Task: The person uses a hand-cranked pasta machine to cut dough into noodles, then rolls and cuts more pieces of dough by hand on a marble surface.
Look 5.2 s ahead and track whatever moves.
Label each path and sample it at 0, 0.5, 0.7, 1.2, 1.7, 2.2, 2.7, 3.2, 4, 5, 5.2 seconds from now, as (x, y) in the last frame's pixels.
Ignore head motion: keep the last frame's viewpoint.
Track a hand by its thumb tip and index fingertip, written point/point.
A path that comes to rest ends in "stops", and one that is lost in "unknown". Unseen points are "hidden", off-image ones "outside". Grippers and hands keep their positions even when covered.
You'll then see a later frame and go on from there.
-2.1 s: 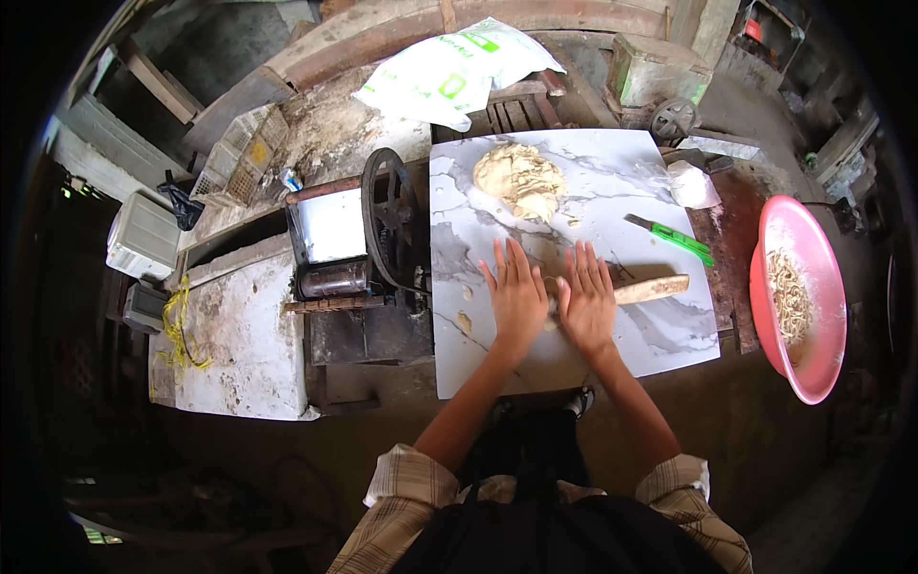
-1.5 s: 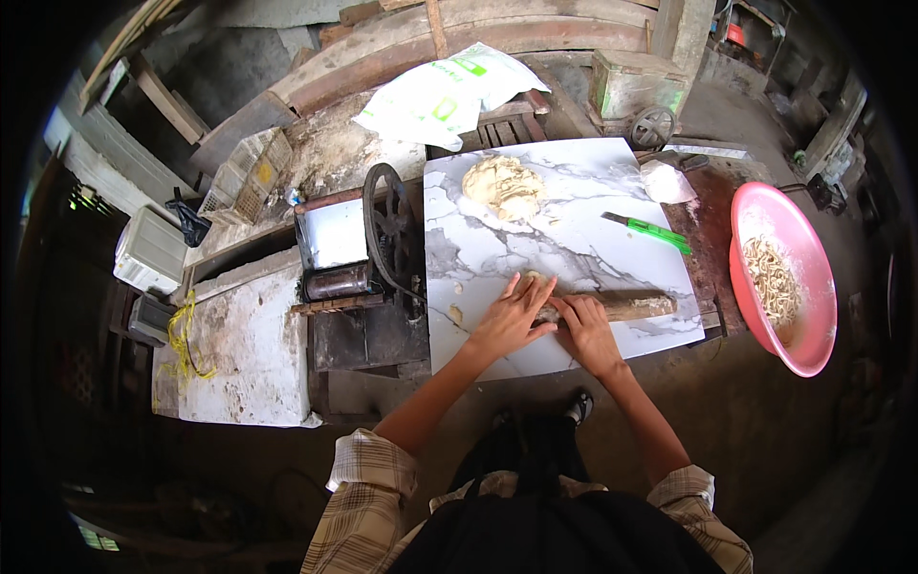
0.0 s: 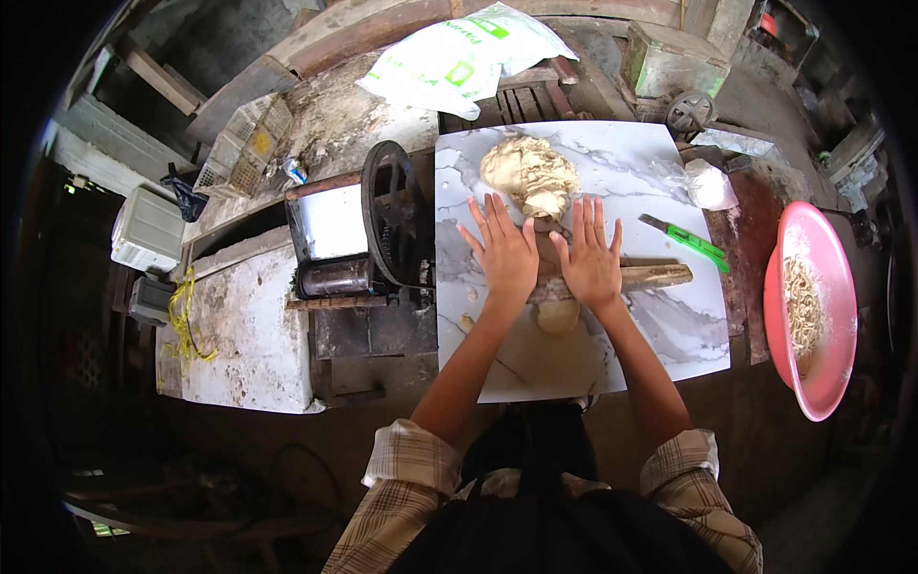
wooden rolling pin: (594, 283) (597, 289) (595, 283) (603, 333) (609, 300) (615, 312) (614, 318) (611, 305) (607, 285) (592, 326) (595, 313)
left hand: (532, 228)/(497, 200) (537, 238)/(503, 211) (536, 228)/(502, 201) (552, 311)/(544, 280) (540, 280)/(540, 262) (534, 277)/(504, 247) (532, 293)/(508, 263) (529, 278)/(504, 246) (528, 259)/(497, 231) (525, 332)/(528, 316) (520, 313)/(515, 298)
right hand: (558, 241)/(581, 203) (561, 254)/(584, 220) (563, 242)/(588, 212) (576, 341)/(589, 306) (585, 294)/(591, 278) (565, 284)/(578, 247) (563, 303)/(577, 263) (560, 284)/(572, 248) (555, 261)/(562, 226) (566, 340)/(567, 314) (559, 296)/(572, 266)

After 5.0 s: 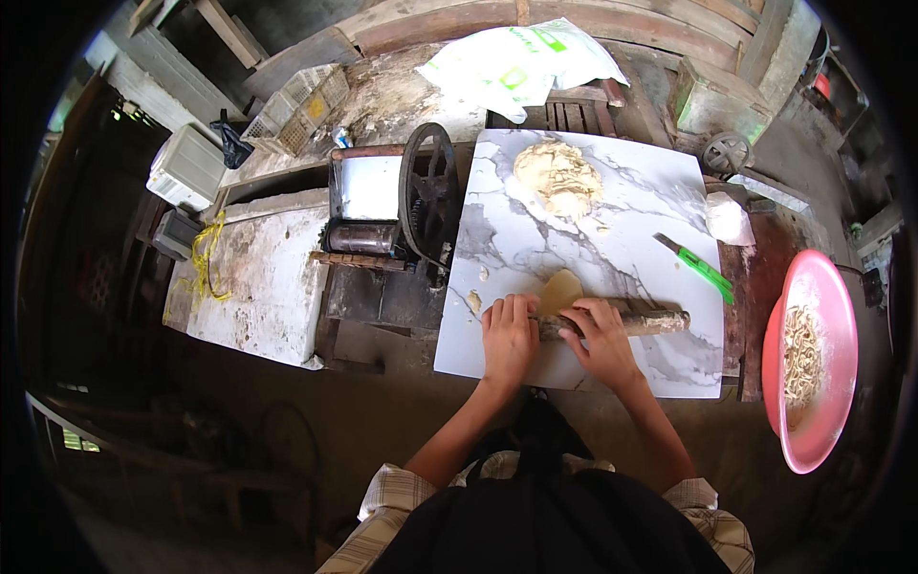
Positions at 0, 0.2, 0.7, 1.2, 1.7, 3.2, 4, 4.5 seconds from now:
left hand: (526, 319)/(531, 304) (525, 301)/(523, 286) (525, 309)/(521, 306) (535, 289)/(529, 290) (542, 272)/(542, 264) (543, 286)/(549, 274) (558, 270)/(558, 268) (562, 271)/(558, 273)
right hand: (564, 334)/(569, 309) (564, 290)/(582, 264) (570, 308)/(583, 304) (575, 295)/(585, 294) (582, 284)/(593, 271) (591, 318)/(610, 300) (597, 297)/(632, 261) (592, 301)/(630, 263)

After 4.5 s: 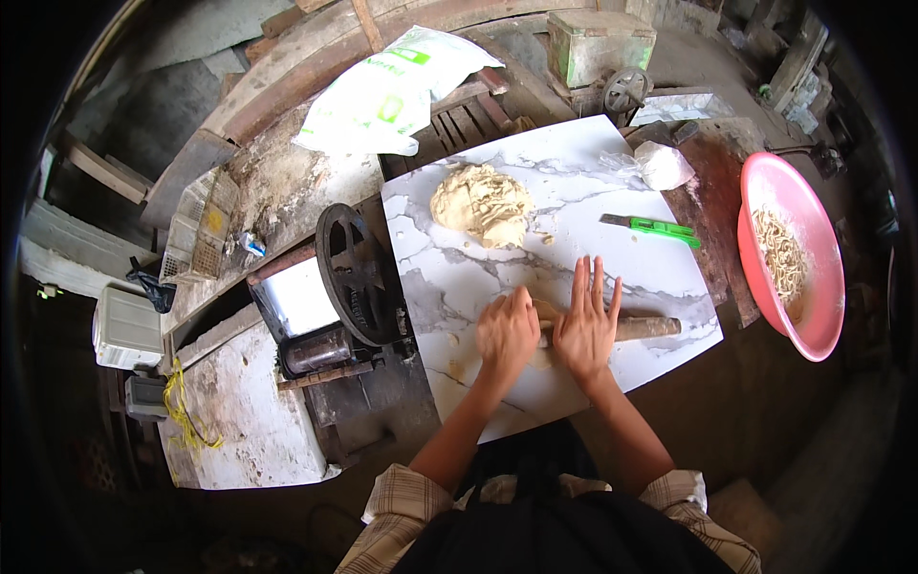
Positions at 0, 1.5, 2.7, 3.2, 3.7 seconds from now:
wooden rolling pin: (582, 331) (581, 308) (539, 321) (537, 316) (536, 311)
small flattened dough piece: (545, 327) (543, 331) (531, 342) (533, 340) (539, 341)
left hand: (527, 298)/(524, 302) (515, 274)/(513, 277) (473, 320)/(437, 301) (479, 314)/(438, 295) (482, 299)/(434, 277)
right hand: (568, 312)/(590, 261) (554, 282)/(566, 242) (504, 295)/(506, 248) (505, 291)/(499, 252) (508, 287)/(501, 245)

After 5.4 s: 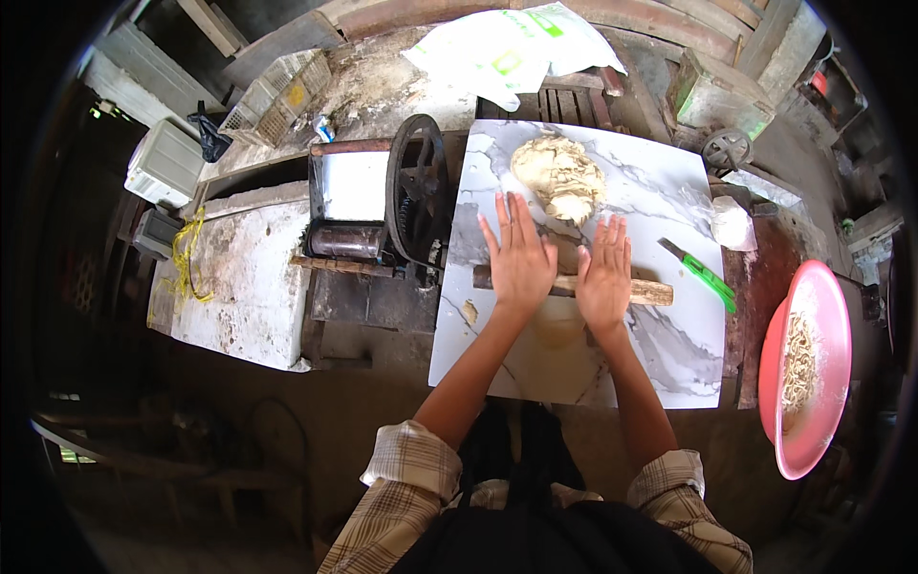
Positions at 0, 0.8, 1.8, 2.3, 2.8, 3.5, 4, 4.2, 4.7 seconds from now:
wooden rolling pin: (574, 286) (588, 290) (586, 282) (586, 282) (585, 286) (585, 289) (590, 301) (592, 306) (611, 294)
left hand: (541, 240)/(518, 198) (558, 281)/(544, 265) (539, 226)/(524, 224) (543, 220)/(530, 216) (546, 223)/(535, 217) (548, 232)/(524, 200) (538, 276)/(531, 269) (536, 274)/(529, 273) (547, 245)/(544, 252)
right hand: (586, 249)/(607, 220) (603, 280)/(609, 275) (596, 237)/(609, 234) (590, 229)/(607, 229) (587, 236)/(605, 234) (584, 245)/(610, 218) (599, 303)/(606, 288) (608, 306)/(614, 296) (605, 308)/(622, 279)

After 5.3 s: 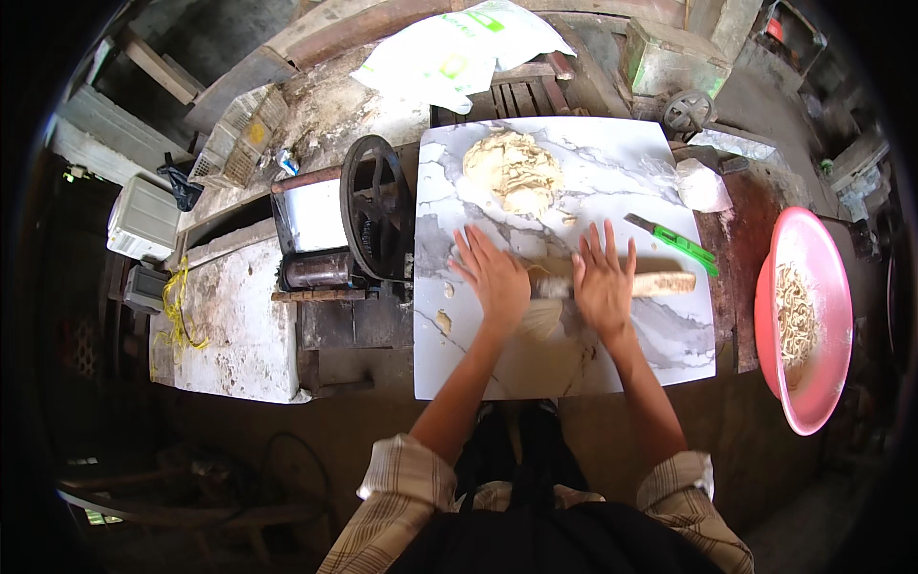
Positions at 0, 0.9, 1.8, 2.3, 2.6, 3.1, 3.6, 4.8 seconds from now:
wooden rolling pin: (594, 286) (590, 278) (596, 309) (591, 313) (590, 326) (585, 325) (588, 324) (577, 279)
left hand: (499, 251)/(469, 228) (495, 239)/(455, 215) (512, 264)/(484, 237) (508, 280)/(485, 250) (508, 295)/(482, 262) (501, 292)/(473, 260) (508, 282)/(485, 255) (498, 228)/(457, 198)
right hand: (575, 257)/(584, 235) (567, 246)/(572, 225) (565, 276)/(568, 252) (559, 293)/(561, 266) (555, 316)/(561, 284) (550, 312)/(559, 282) (550, 306)/(559, 279) (573, 225)/(586, 222)

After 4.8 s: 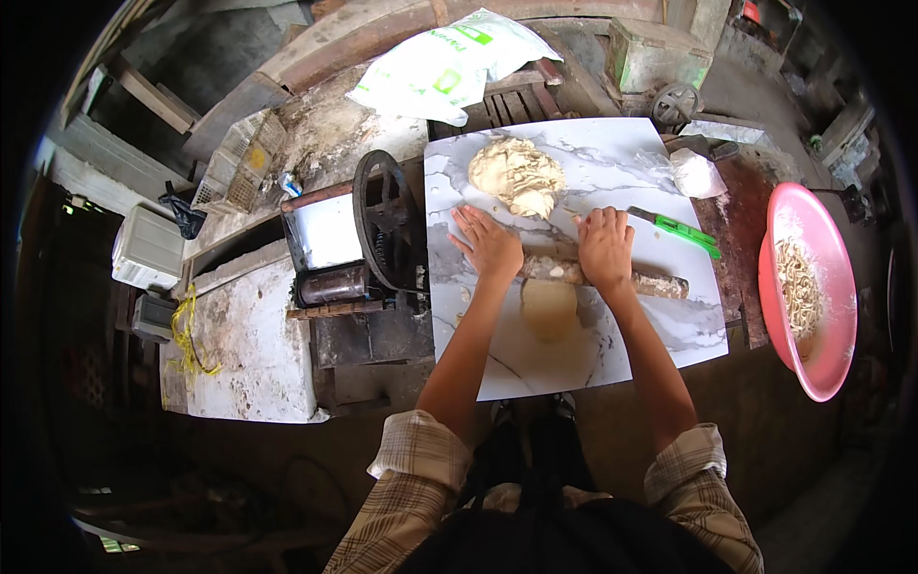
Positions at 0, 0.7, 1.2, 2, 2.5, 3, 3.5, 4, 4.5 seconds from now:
wooden rolling pin: (588, 276) (582, 297) (586, 284) (589, 279) (586, 282) (585, 286) (580, 295) (579, 305) (575, 308)
left hand: (508, 233)/(467, 207) (499, 271)/(472, 241) (529, 249)/(510, 212) (524, 248)/(522, 246) (524, 246)/(519, 244) (524, 256)/(518, 253) (521, 283)/(518, 278) (531, 308)/(523, 299) (528, 320)/(518, 309)
right hand: (580, 224)/(592, 220) (567, 262)/(583, 236) (562, 242)/(579, 217) (569, 238)/(575, 249) (564, 249)/(572, 255) (566, 259)/(575, 258) (559, 287)/(569, 282) (556, 311)/(571, 299) (558, 328)/(569, 314)

